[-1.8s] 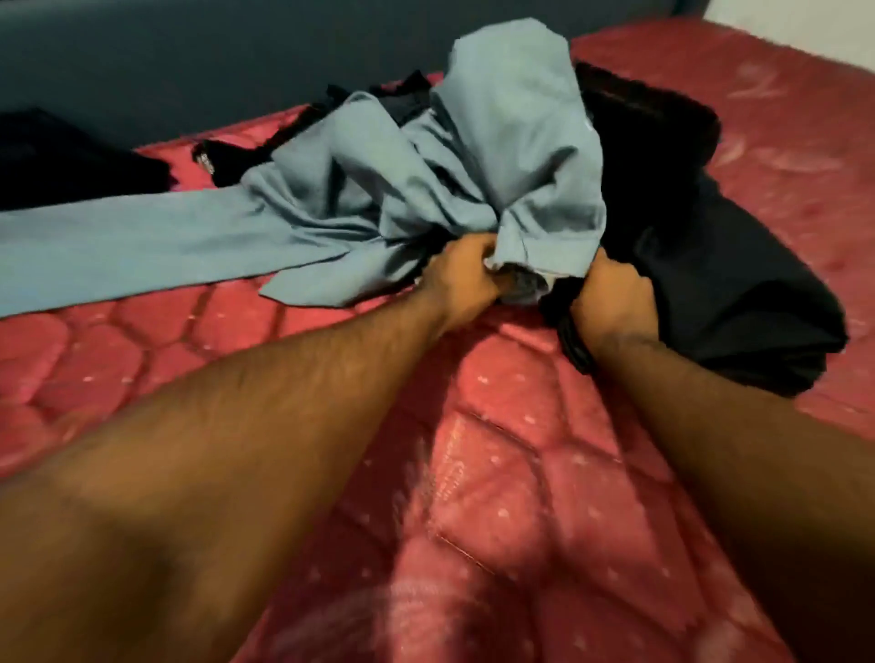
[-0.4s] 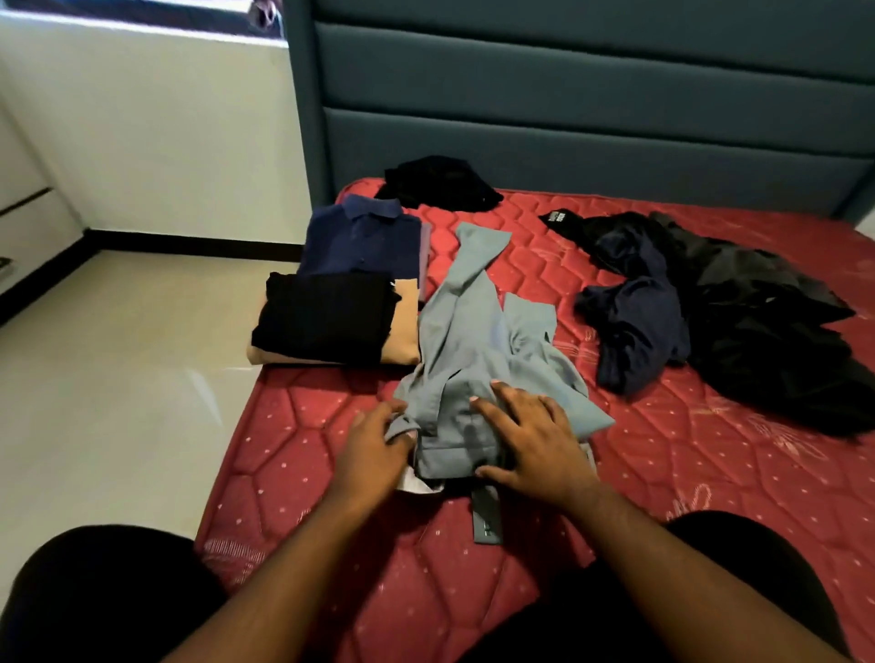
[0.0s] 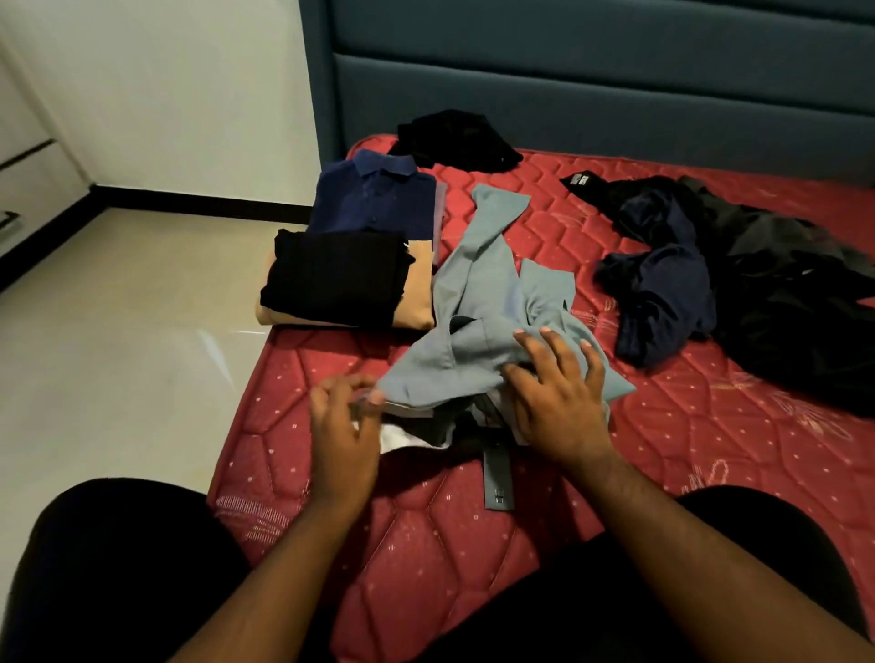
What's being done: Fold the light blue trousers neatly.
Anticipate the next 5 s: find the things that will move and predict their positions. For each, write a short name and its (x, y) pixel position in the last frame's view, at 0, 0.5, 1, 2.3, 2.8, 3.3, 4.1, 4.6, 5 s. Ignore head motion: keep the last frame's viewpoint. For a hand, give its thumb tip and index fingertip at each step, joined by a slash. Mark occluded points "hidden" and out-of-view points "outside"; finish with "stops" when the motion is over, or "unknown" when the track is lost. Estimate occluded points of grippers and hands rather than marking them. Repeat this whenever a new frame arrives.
light blue trousers: (492, 335) (489, 337) (479, 343) (486, 241) (472, 333) (474, 331) (468, 327) (581, 122) outside
left hand: (383, 385)/(374, 379) (397, 386)/(405, 356) (356, 440)/(373, 412) (355, 196)/(347, 202) (380, 465)/(387, 415) (414, 433)/(398, 398) (395, 447)/(424, 383) (565, 122)/(584, 70) outside
right hand: (508, 389)/(511, 374) (480, 414)/(497, 413) (548, 422)/(542, 395) (590, 147)/(612, 172) (460, 442)/(461, 395) (449, 421)/(453, 408) (435, 440)/(432, 417) outside unknown

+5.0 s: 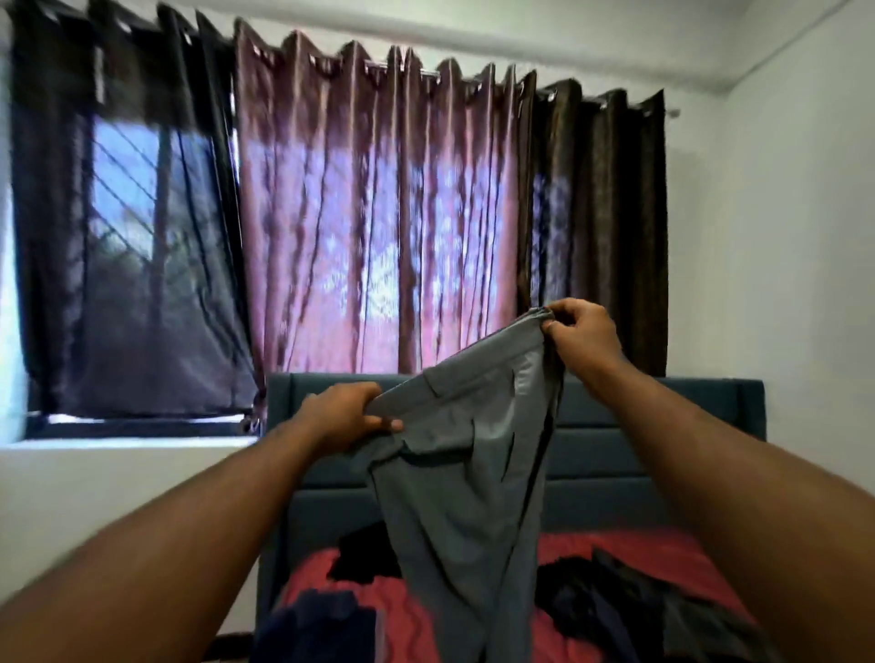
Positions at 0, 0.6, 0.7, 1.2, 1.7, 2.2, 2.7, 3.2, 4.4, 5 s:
light blue trousers: (472, 485) (460, 348) (460, 336) (479, 370) (461, 250) (490, 182) (492, 261) (465, 408) outside outside
left hand: (402, 424)/(384, 415) (362, 187)/(342, 179) (342, 156)/(332, 155) (357, 227)/(332, 233) (364, 27)/(337, 17) outside (380, 72)/(379, 61) (349, 301)/(354, 298) outside outside
right hand: (544, 325)/(535, 316) (604, 194)/(591, 178) (612, 152)/(595, 140) (604, 232)/(597, 236) (613, 82)/(601, 68) outside (594, 111)/(596, 97) (581, 302)/(574, 301) outside outside

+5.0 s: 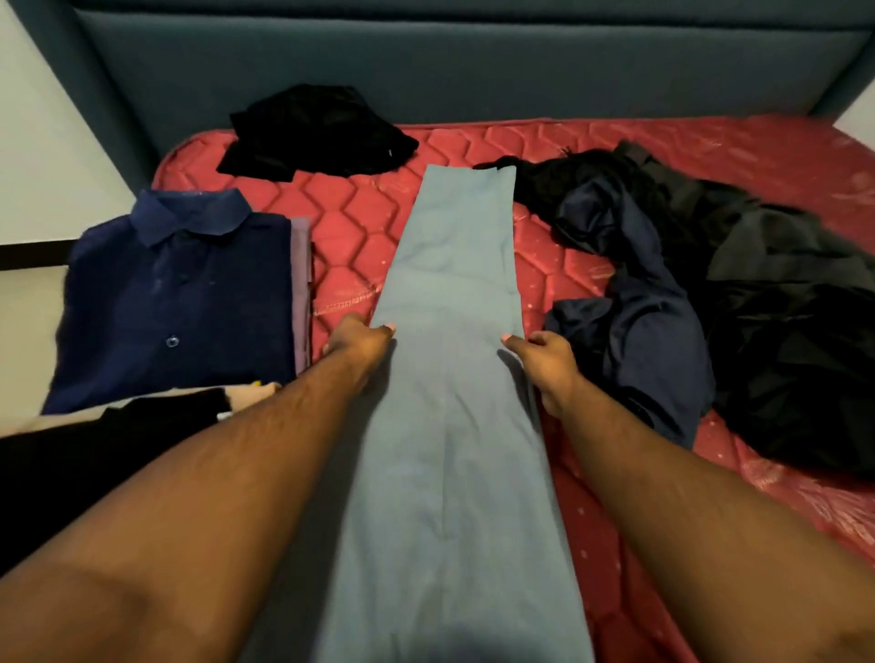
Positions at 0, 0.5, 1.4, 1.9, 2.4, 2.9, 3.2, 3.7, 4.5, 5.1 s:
light blue trousers: (444, 417) (446, 426) hidden hidden outside outside (432, 596) (429, 484) (522, 600) (836, 567)
left hand: (392, 323)/(371, 329) (417, 327)/(420, 341) unknown
right hand: (500, 331)/(514, 347) (535, 330)/(556, 310) unknown

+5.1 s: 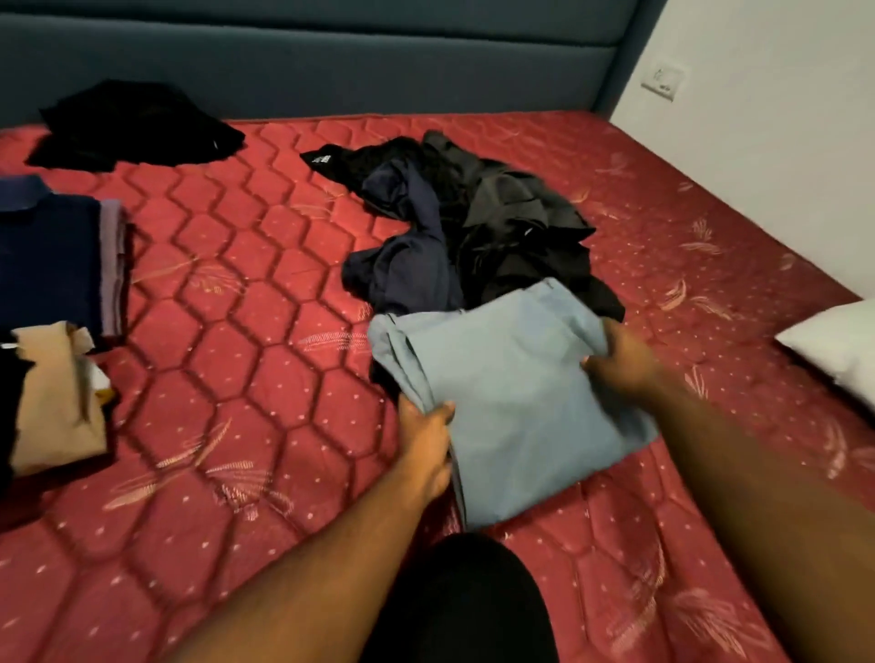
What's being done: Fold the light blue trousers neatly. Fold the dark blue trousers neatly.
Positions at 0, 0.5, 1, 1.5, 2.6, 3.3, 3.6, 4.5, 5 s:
light blue trousers: (513, 396) (498, 418) stops
dark blue trousers: (410, 257) (410, 257) (410, 257) (233, 410) (256, 483) (254, 491) (238, 495) (219, 449) (47, 239)
left hand: (453, 412)/(437, 380) (414, 358)/(367, 334) (292, 285)/(289, 268) (184, 397)/(221, 399) (209, 621)/(146, 533) (152, 662)/outside (131, 600)/(127, 570) (61, 366)/(50, 372) outside
right hand: (582, 362)/(590, 330) (491, 393)/(494, 364) (388, 333)/(404, 280) (234, 514)/(210, 499) (242, 608)/(212, 556) (217, 638)/(204, 584) outside (104, 369)/(102, 311) outside

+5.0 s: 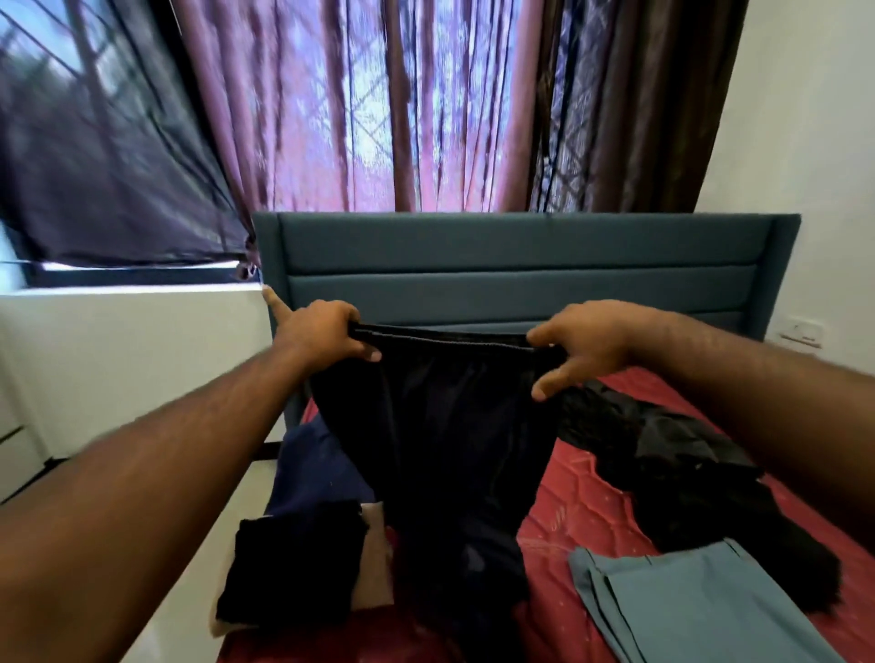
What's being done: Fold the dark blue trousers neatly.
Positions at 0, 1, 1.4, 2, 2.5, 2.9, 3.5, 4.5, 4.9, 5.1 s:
dark blue trousers: (451, 458) (440, 353) (464, 361) (461, 360) (499, 357) (541, 352) (533, 360) (487, 197) (474, 178) (451, 400)
left hand: (383, 348)/(348, 339) (297, 160)/(276, 124) (446, 176)/(441, 140) (478, 177)/(464, 100) (468, 235)/(465, 249) (468, 240)/(472, 187) (459, 104)/(428, 114) outside outside (393, 369)/(394, 328)
right hand: (542, 385)/(549, 359) (648, 209)/(651, 180) (461, 176)/(442, 148) (477, 155)/(450, 115) (520, 167)/(521, 154) (574, 128)/(577, 115) (638, 71)/(634, 59) outside outside (507, 371)/(514, 338)

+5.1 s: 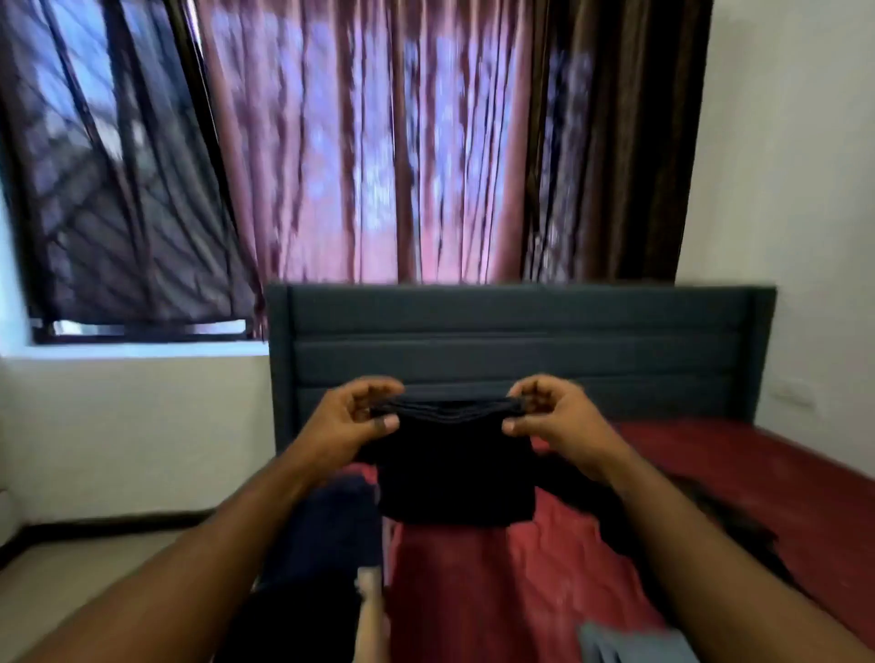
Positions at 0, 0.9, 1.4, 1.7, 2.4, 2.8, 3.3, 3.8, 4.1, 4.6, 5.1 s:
dark blue trousers: (455, 468) outside outside (459, 639) (467, 631) (460, 634) (465, 617) (467, 638) (469, 662) (414, 580) (395, 564)
left hand: (401, 437)/(402, 398) outside outside/(434, 648) (429, 602)/(423, 583) (452, 577)/(453, 582) (442, 569)/(437, 583) (428, 536)/(420, 543) (417, 565)/(418, 576) (405, 506)/(411, 503) (408, 358)/(409, 365) (398, 370)/(399, 377)
right hand: (508, 439)/(514, 408) outside outside (478, 610)/(485, 605) (494, 603)/(492, 595) (497, 592)/(499, 593) (511, 553)/(505, 541) (531, 492)/(527, 485) (529, 511)/(516, 520) (484, 449)/(483, 461) (465, 441)/(471, 438)

